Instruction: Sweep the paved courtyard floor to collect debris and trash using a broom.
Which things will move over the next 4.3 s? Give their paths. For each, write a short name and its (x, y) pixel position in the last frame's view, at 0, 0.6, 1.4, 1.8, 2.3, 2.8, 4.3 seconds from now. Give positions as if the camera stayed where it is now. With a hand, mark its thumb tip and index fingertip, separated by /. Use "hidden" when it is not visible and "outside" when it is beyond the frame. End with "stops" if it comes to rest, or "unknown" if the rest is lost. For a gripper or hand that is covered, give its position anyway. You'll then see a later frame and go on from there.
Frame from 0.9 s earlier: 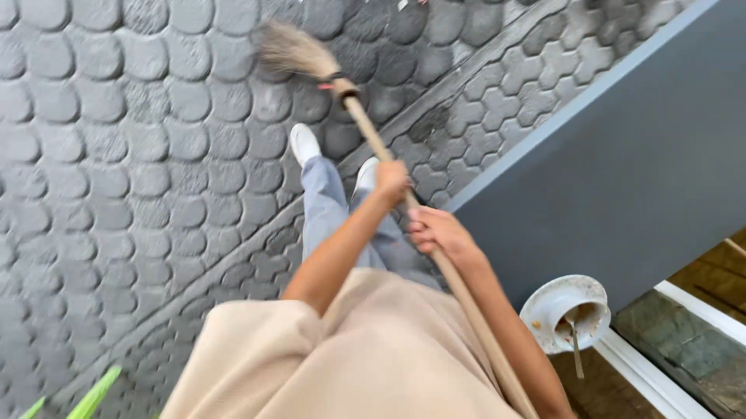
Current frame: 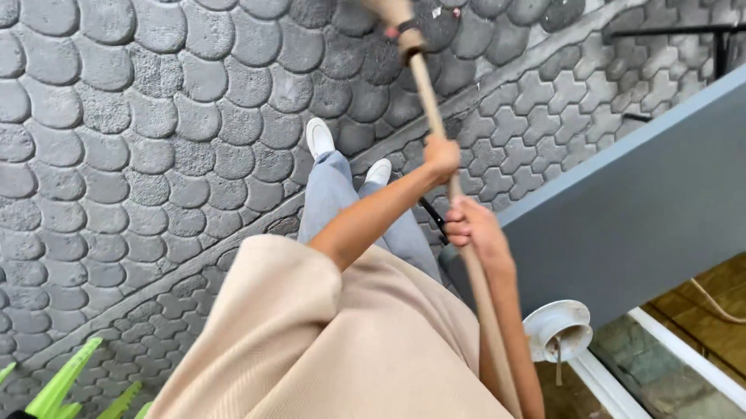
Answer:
straw broom with wooden handle: (443, 145) (290, 116) (330, 55) (500, 4) (319, 24) outside outside
left hand: (448, 151)/(437, 149) (300, 108)/(300, 112) (341, 58)/(338, 66) (501, 25)/(491, 32) (320, 32)/(326, 41) outside outside
right hand: (452, 211)/(448, 205) (337, 156)/(328, 152) (392, 100)/(379, 93) (537, 53)/(525, 41) (388, 36)/(375, 31) outside outside

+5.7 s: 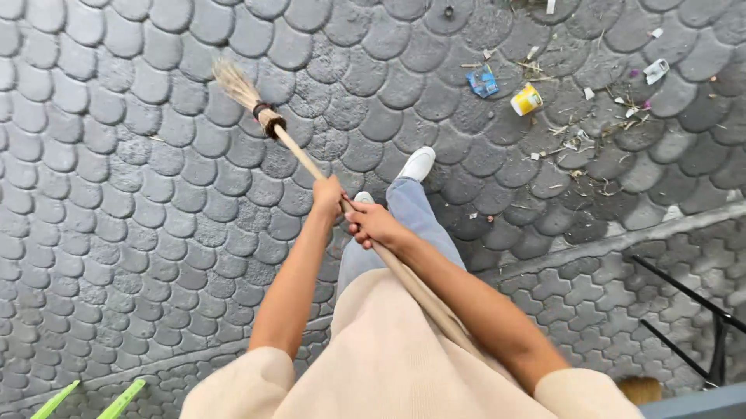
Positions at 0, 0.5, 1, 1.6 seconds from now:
straw broom with wooden handle: (325, 184) (553, 138) (421, 111) (369, 206)
left hand: (347, 178)/(346, 185) (564, 144)/(567, 155) (425, 177)/(428, 165) (353, 256)/(355, 243)
right hand: (355, 217)/(353, 201) (560, 196)/(564, 172) (468, 182)/(458, 181) (386, 227)/(383, 231)

